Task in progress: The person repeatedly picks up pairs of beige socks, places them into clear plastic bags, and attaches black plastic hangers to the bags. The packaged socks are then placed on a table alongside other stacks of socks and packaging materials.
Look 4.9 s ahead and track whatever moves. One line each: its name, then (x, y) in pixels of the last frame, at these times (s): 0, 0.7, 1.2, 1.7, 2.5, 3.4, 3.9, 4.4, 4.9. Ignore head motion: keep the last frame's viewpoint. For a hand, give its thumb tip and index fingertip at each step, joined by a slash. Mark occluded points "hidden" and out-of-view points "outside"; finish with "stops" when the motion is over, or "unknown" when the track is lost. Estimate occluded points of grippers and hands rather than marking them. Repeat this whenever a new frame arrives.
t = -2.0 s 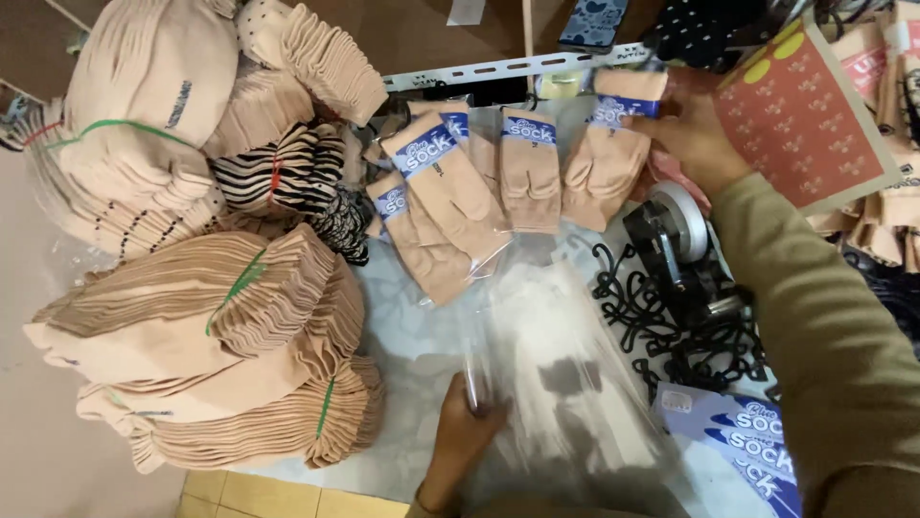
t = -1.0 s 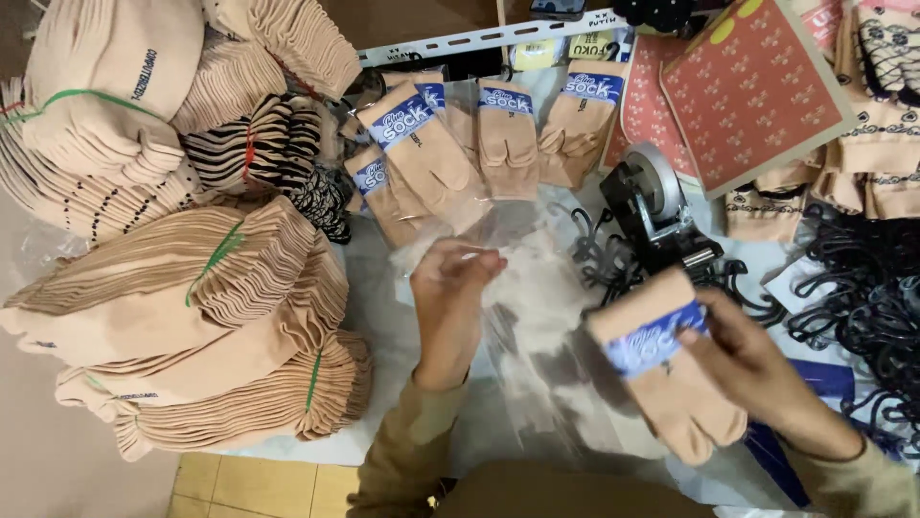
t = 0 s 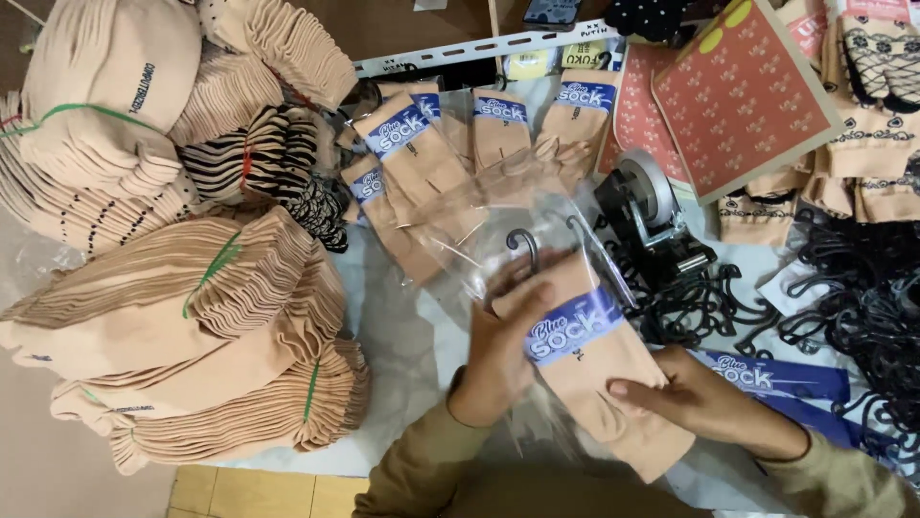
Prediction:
beige sock pair with blue label and hook: (592, 360) (573, 339) (618, 354) (624, 264) (596, 397) (569, 313) (454, 155) (552, 149) (552, 149)
clear plastic bag: (546, 295) (577, 344) (620, 353) (626, 277) (597, 389) (564, 301) (457, 160) (552, 153) (552, 153)
beige sock pair with blue label and hook: (576, 128) (576, 128) (576, 128) (576, 128) (576, 128) (576, 128) (576, 128) (570, 123) (655, 97)
left hand: (559, 300)/(558, 263) (544, 255)/(561, 230) (629, 341)/(634, 296) (581, 359)/(612, 341) (549, 368)/(572, 347) (522, 278)/(524, 263) (471, 293)/(441, 246) (489, 365)/(442, 344) (480, 371)/(487, 365)
right hand: (614, 385)/(652, 407) (653, 440)/(623, 417) (666, 289)/(660, 275) (660, 280)/(628, 250) (644, 341)/(620, 342) (694, 300)/(684, 277) (620, 105)/(637, 93) (571, 104)/(593, 99) (665, 77)/(665, 46)

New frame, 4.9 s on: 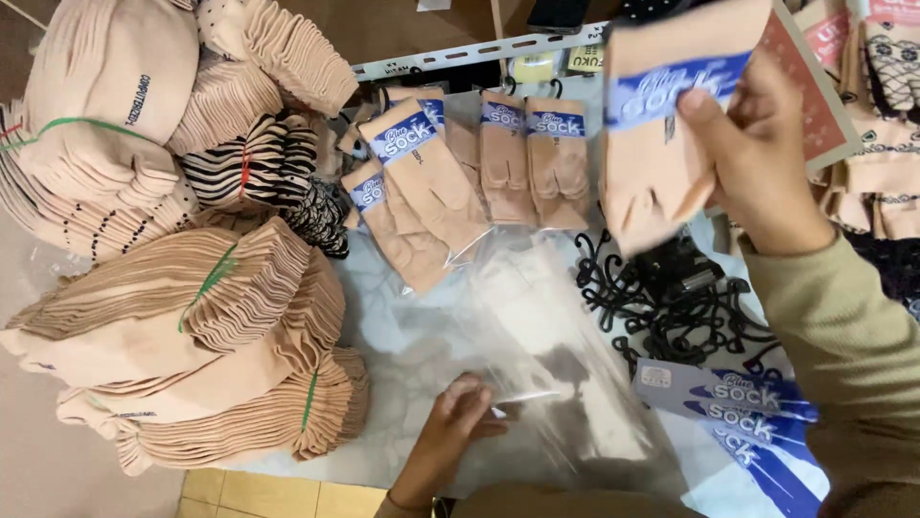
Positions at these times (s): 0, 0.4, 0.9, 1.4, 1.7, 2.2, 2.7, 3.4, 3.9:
beige sock pair with blue label and hook: (673, 122) (666, 360) (646, 382) (620, 380) (610, 384) (574, 342) (550, 316) (547, 322) (557, 361)
clear plastic bag: (510, 353) (472, 316) (525, 304) (576, 314) (564, 306) (550, 300) (520, 272) (526, 292) (558, 371)
left hand: (485, 389)/(492, 381) (453, 261)/(437, 254) (502, 259)/(533, 224) (595, 318)/(586, 287) (563, 320)/(573, 267) (570, 296)/(560, 275) (554, 301)/(542, 294) (552, 319)/(548, 307) (531, 291)/(568, 289)
right hand: (684, 100)/(685, 67) (706, 329)/(687, 302) (660, 348)/(689, 264) (614, 362)/(642, 294) (606, 367)/(642, 291) (615, 369)/(623, 389) (591, 359)/(589, 357) (602, 425)/(606, 411) (618, 482)/(609, 474)

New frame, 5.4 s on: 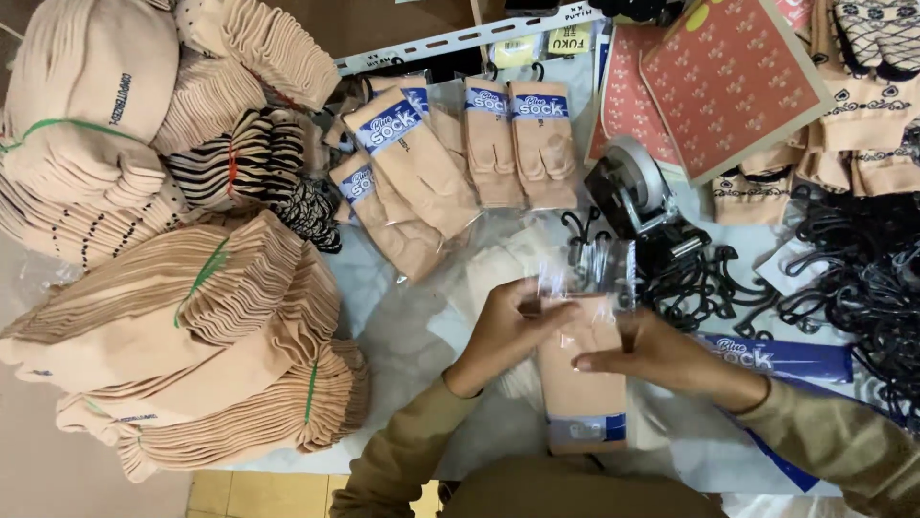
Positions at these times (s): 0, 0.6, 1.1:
clear plastic bag: (584, 353) (585, 374) (568, 369)
left hand: (573, 318)/(569, 287) (553, 353)/(536, 354) (534, 325)/(534, 318)
right hand: (577, 367)/(605, 363) (674, 322)/(631, 340) (702, 274)/(691, 266)

